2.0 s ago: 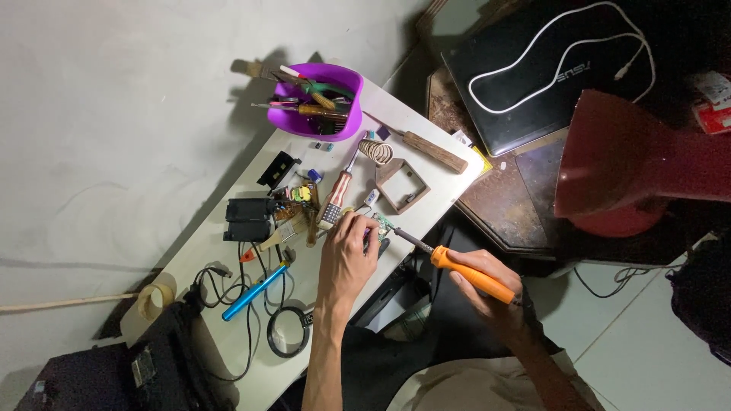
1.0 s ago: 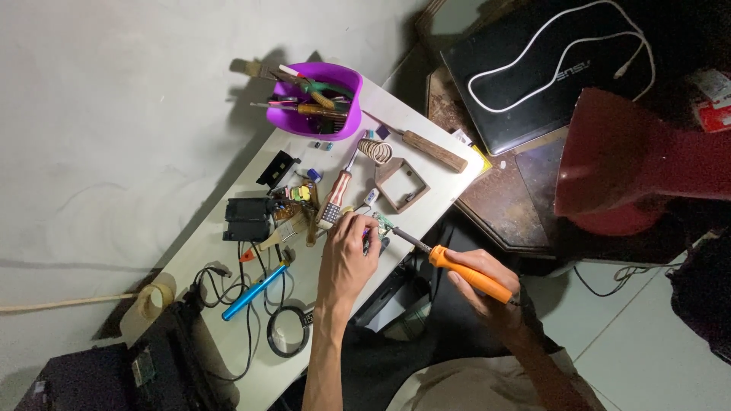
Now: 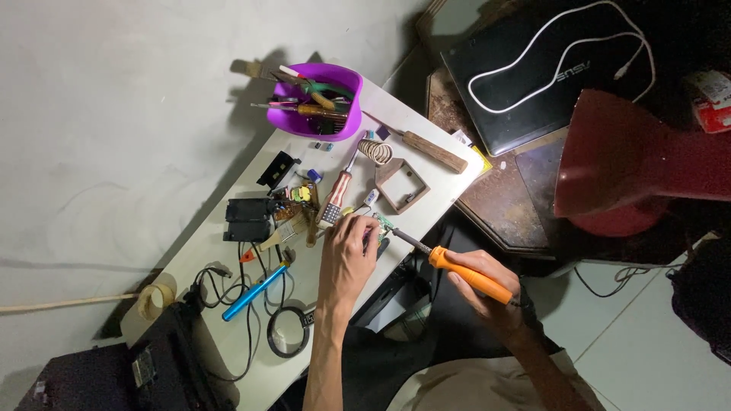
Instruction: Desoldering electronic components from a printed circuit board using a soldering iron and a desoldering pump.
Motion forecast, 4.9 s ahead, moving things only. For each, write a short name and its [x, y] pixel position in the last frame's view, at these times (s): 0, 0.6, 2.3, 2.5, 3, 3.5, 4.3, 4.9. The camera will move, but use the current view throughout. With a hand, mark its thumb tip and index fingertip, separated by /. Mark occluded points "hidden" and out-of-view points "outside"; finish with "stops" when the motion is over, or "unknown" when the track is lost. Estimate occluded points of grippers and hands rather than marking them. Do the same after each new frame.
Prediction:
orange-handled soldering iron: [451, 264] [454, 264] [482, 276] [457, 274] [457, 297] [448, 298] [453, 289] [456, 291]
blue desoldering pump: [254, 292] [254, 292] [254, 292] [254, 292] [254, 292] [252, 287] [284, 325] [303, 319]
left hand: [377, 230]/[374, 229] [374, 231]/[373, 229] outside unknown
right hand: [450, 276]/[449, 254] [455, 275]/[452, 254] [485, 285]/[486, 265] [456, 280]/[458, 261] [459, 307]/[457, 287] [449, 308]/[447, 283] [454, 302]/[451, 276] [454, 294]/[454, 273]

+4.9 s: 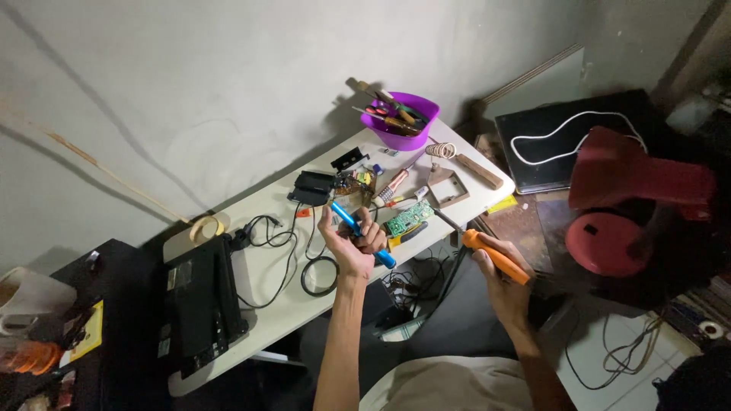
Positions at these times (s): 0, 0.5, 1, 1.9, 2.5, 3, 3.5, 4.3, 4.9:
orange-handled soldering iron: [481, 245] [486, 242] [497, 234] [496, 242] [488, 241] [485, 242] [482, 239] stops
blue desoldering pump: [362, 234] [372, 226] [366, 205] [378, 172] [387, 176] [386, 183] [386, 180] [395, 166] [393, 169]
left hand: [321, 208]/[358, 233] [335, 197]/[379, 224] [347, 195]/[360, 184] [370, 167]/[364, 161] [384, 178]/[378, 169] [383, 185]/[377, 176] [386, 183]/[378, 175] [402, 171]/[388, 156] [398, 171]/[384, 158]
right hand: [479, 247]/[482, 232] [486, 243]/[488, 228] [496, 238]/[500, 222] [502, 245]/[496, 233] [493, 243]/[488, 233] [489, 245]/[486, 233] [485, 244]/[483, 231] [484, 243]/[482, 229] [480, 239]/[479, 226]

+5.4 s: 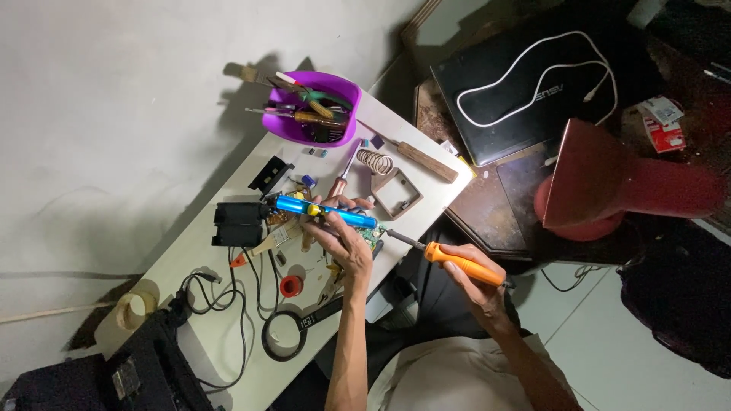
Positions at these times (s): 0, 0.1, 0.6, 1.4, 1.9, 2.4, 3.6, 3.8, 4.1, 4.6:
blue desoldering pump: [327, 212] [326, 212] [327, 212] [330, 212] [327, 215] [330, 214] [315, 259] [322, 259] [316, 256] [317, 254]
left hand: [335, 210]/[304, 197] [336, 210]/[304, 198] [334, 211]/[315, 194] [333, 214]/[322, 195] [335, 216]/[318, 198] [334, 218]/[323, 197] [257, 259]/[315, 278] [271, 253]/[316, 275] [282, 252]/[309, 262] [290, 251]/[304, 253]
right hand: [445, 263]/[442, 246] [445, 263]/[441, 246] [446, 261]/[441, 245] [446, 261]/[441, 247] [443, 264]/[440, 248] [443, 263]/[440, 249] [462, 267]/[456, 252] stops

